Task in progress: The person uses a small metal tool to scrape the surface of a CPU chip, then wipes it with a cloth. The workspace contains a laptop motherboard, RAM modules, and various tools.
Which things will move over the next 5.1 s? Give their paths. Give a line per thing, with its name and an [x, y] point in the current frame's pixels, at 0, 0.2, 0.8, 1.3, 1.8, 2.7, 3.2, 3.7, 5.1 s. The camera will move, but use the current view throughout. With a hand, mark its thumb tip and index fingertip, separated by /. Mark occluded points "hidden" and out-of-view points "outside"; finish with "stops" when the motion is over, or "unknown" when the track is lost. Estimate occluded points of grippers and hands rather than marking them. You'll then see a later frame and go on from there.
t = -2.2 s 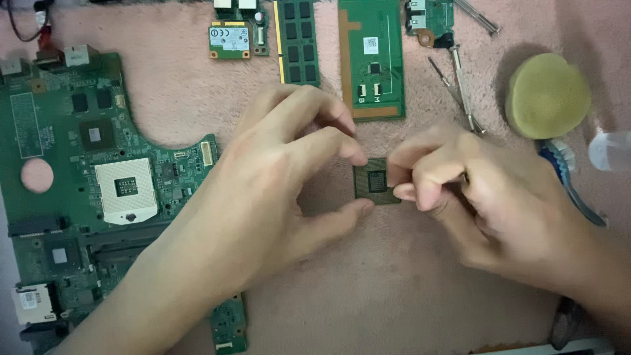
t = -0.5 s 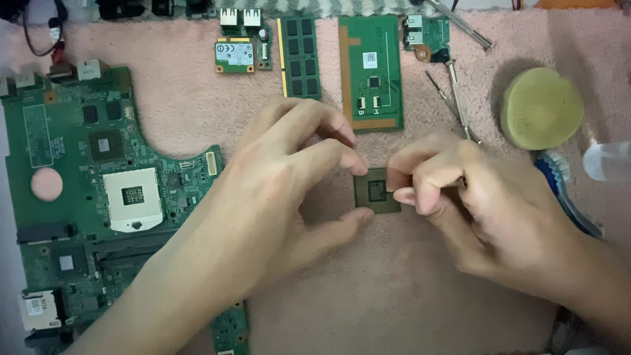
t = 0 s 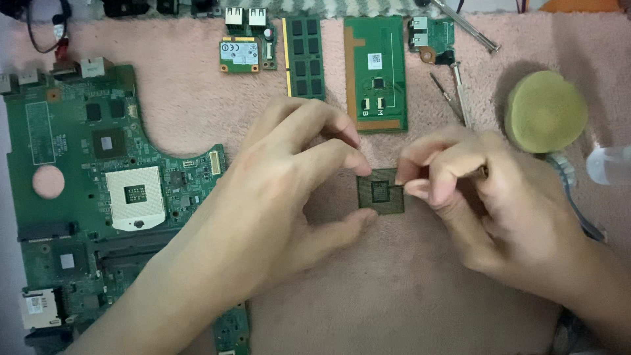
small metal screwdriver: [442, 178] [439, 178] [437, 179] [437, 179] [436, 179] [438, 183] [435, 182] [433, 193] [436, 178]
right hand: [416, 187]/[439, 193] [414, 183]/[434, 191] [417, 181]/[435, 193] [417, 181]/[434, 196] [416, 184]/[433, 193] [415, 190]/[435, 199] [413, 188]/[431, 195] [414, 196]/[435, 213] [417, 184]/[432, 193]

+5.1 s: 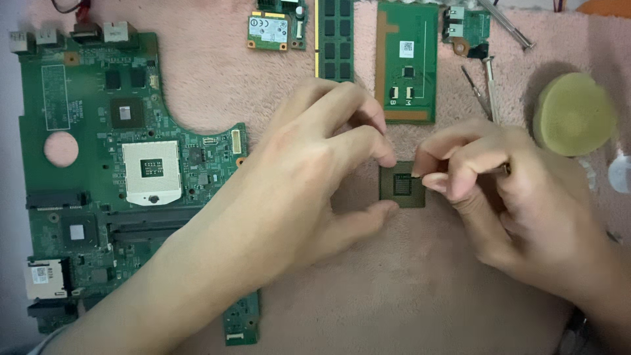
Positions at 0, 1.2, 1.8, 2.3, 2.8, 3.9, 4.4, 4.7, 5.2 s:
small metal screwdriver: [461, 173] [460, 186] [462, 179] [461, 174] [459, 189] [459, 173] stops
right hand: [440, 178]/[457, 188] [438, 190]/[458, 204] [439, 186]/[458, 194] [435, 177]/[458, 190] [437, 190]/[459, 210] [438, 176]/[456, 189] stops

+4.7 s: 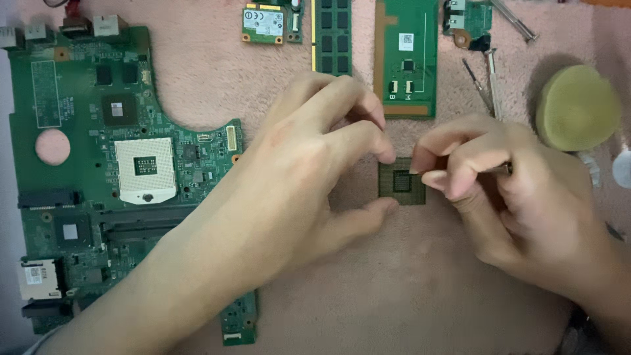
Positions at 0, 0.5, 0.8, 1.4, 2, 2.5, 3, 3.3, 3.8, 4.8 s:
small metal screwdriver: [461, 171] [462, 170] [459, 176] [456, 191] [462, 167] [458, 175] [455, 189] [456, 186] [457, 175] [452, 194]
right hand: [440, 172]/[458, 187] [442, 175]/[458, 185] [438, 178]/[458, 189] [437, 192]/[455, 209] [440, 178]/[454, 183] [436, 177]/[453, 193] [434, 193]/[454, 205] [435, 186]/[459, 203] [432, 178]/[453, 186] [435, 198]/[453, 210]

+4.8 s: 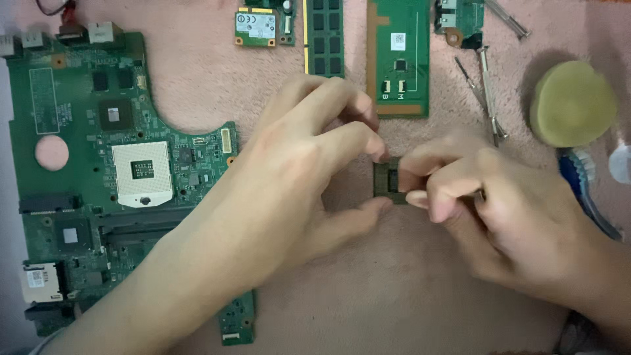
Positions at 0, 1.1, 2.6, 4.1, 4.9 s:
square CPU chip: [396, 180] [373, 179] [371, 173] [375, 179] [375, 179]
small metal screwdriver: [444, 194] [604, 194] [415, 227] [425, 225] [428, 226]
left hand: [368, 198]/[375, 158] [340, 211]/[412, 105] [353, 203]/[363, 161] [361, 211]/[366, 163] [361, 211]/[362, 170]
right hand: [428, 198]/[445, 210] [521, 194]/[578, 185] [387, 207]/[406, 226] [381, 199]/[403, 224] [383, 204]/[403, 230]

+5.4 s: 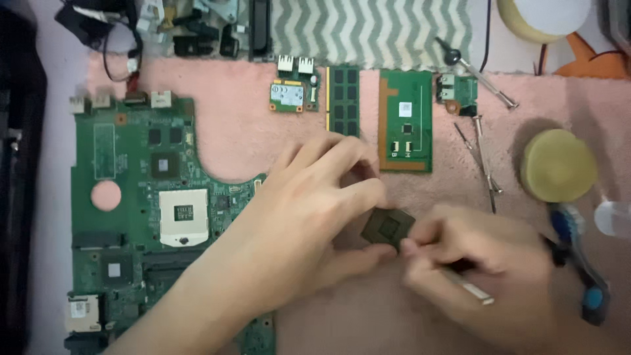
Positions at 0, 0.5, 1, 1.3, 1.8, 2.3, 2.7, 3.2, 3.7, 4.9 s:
square CPU chip: [388, 228] [388, 222] [390, 222] [390, 221] [387, 222] [389, 222] [390, 222] [390, 221] [371, 229] [414, 246]
small metal screwdriver: [452, 274] [477, 213] [461, 235] [449, 238] [444, 236] [448, 238] [449, 239] [448, 238] [461, 248] [592, 241]
left hand: [382, 257]/[365, 216] [370, 249]/[370, 207] [376, 244]/[363, 214] [376, 249]/[361, 214] [373, 249]/[358, 216] [364, 247]/[350, 214] [367, 249]/[347, 212] [367, 245]/[353, 215] [350, 258]/[346, 216] [396, 273]/[387, 239]
right hand: [410, 260]/[420, 277] [454, 226]/[450, 206] [429, 244]/[411, 224] [425, 248]/[414, 235] [415, 233]/[406, 232] [414, 238]/[407, 232] [414, 239]/[407, 235] [420, 237]/[413, 242] [436, 248]/[432, 239] [541, 221]/[528, 235]

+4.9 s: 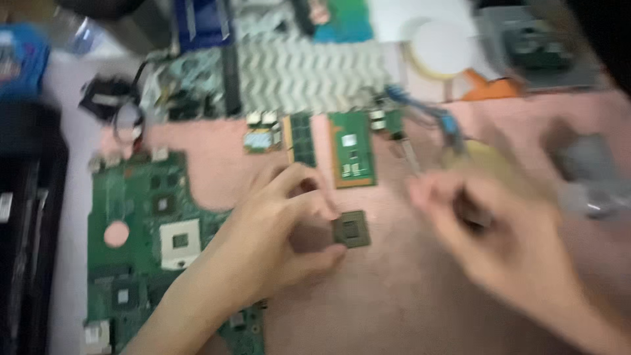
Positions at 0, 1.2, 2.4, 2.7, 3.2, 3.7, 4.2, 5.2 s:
small metal screwdriver: [458, 202] [409, 263] [393, 238] [399, 251] [413, 232] [409, 215] [404, 230] [408, 205]
left hand: [342, 254]/[329, 227] [331, 258]/[312, 236] [331, 259]/[317, 235] [331, 257]/[318, 235] [327, 252]/[317, 234] [331, 257]/[317, 233] stops
right hand: [426, 194]/[422, 207] [385, 271]/[379, 267] [372, 241]/[371, 238] [379, 258]/[363, 237] [390, 238]/[394, 228] [404, 218]/[395, 217] [393, 238]/[395, 225] [407, 216]/[410, 177]

